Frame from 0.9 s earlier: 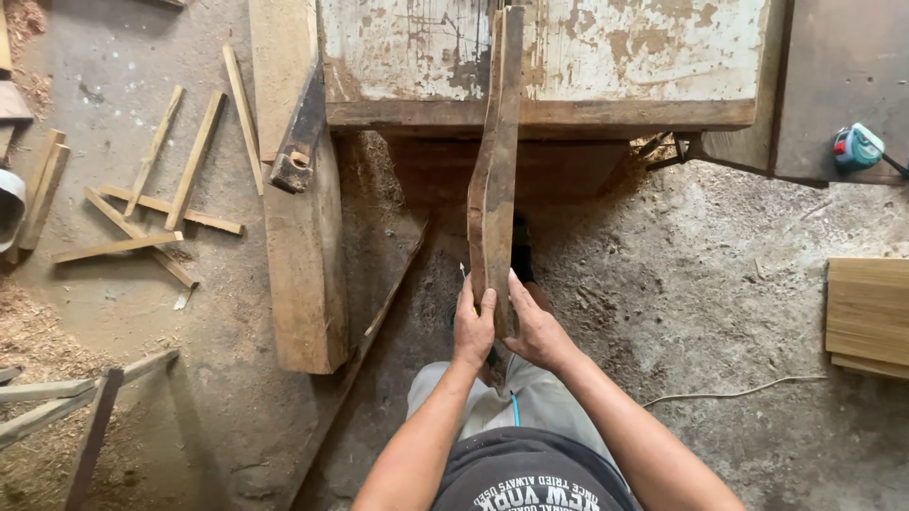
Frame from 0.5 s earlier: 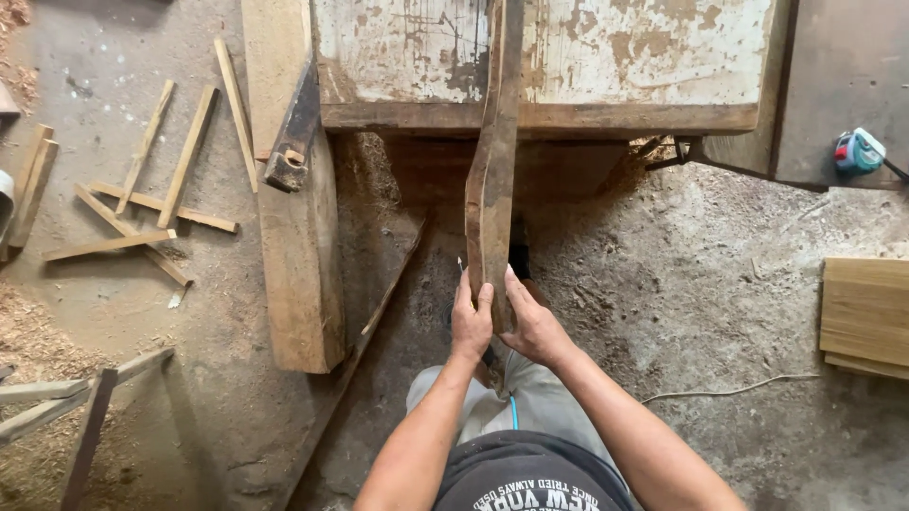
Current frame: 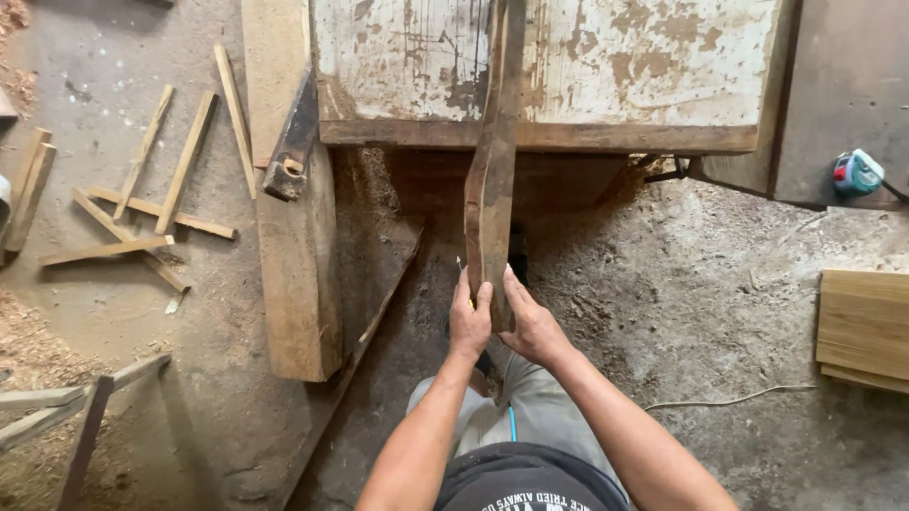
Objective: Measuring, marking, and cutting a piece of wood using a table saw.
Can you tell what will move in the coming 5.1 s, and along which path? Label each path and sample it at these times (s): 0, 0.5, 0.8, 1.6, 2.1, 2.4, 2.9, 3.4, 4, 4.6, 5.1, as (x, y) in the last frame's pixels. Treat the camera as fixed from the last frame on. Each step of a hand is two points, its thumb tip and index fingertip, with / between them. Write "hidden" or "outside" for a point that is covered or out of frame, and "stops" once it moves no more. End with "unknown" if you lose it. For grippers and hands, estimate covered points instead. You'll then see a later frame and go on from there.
long curved dark wood piece: (494, 156) (492, 132) (489, 111) (497, 78) (498, 76) (505, 71) (505, 53) (506, 40) (509, 31) (511, 27) (511, 12)
thin black pen: (459, 263) (460, 248) (459, 232) (468, 192) (464, 189) (467, 186) hidden hidden hidden hidden (463, 137)
left hand: (488, 284)/(471, 263) (488, 267)/(471, 247) (488, 249)/(472, 230) (496, 205)/(482, 188) (494, 202)/(479, 186) (497, 196)/(482, 180) (499, 179)/(490, 167) (499, 167)/(493, 159) (502, 159)/(484, 167) (501, 151)/(479, 155) (505, 141)/(484, 141)
right hand: (500, 326)/(511, 265) (501, 314)/(511, 249) (504, 297)/(510, 231) (516, 256)/(516, 189) (511, 254)/(515, 184) (512, 242)/(523, 178) (522, 227)/(523, 165) (518, 219)/(521, 155) (518, 207)/(525, 145) (521, 177)/(524, 138) (526, 176)/(528, 124)

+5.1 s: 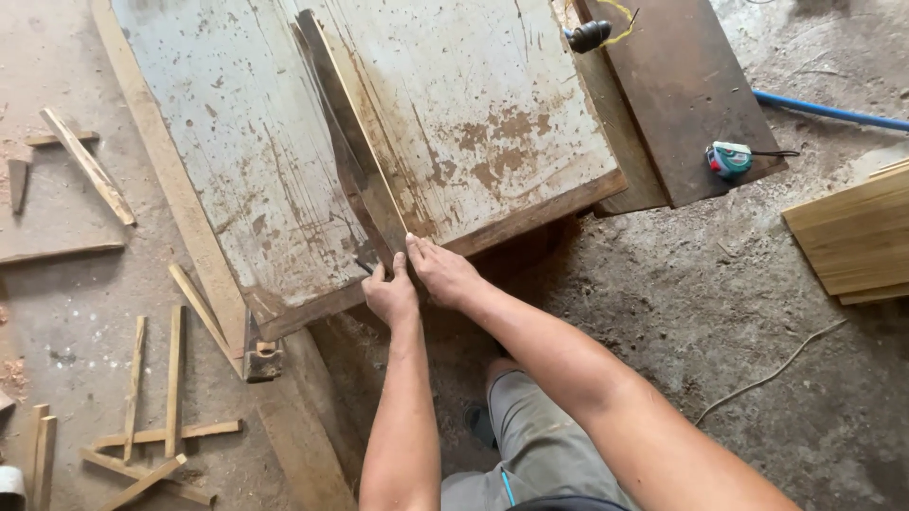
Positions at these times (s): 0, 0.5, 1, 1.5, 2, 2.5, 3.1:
long curved dark wood piece: (355, 153) (349, 138) (348, 129) (345, 123) (342, 119) (339, 113) (333, 106)
thin black pen: (364, 267) (360, 256) (369, 240) (363, 226) (358, 214) (353, 204) (349, 191)
left hand: (402, 254)/(386, 260) (398, 247)/(383, 253) (406, 279)/(376, 235) (401, 266)/(370, 222) (395, 254)/(364, 210) (390, 244)/(357, 200) (357, 219)/(356, 188)
right hand: (433, 279)/(413, 236) (431, 279)/(408, 227) (427, 265)/(405, 207) (423, 245)/(397, 192) (417, 240)/(389, 176) (415, 231)/(386, 162) (410, 220)/(381, 152)

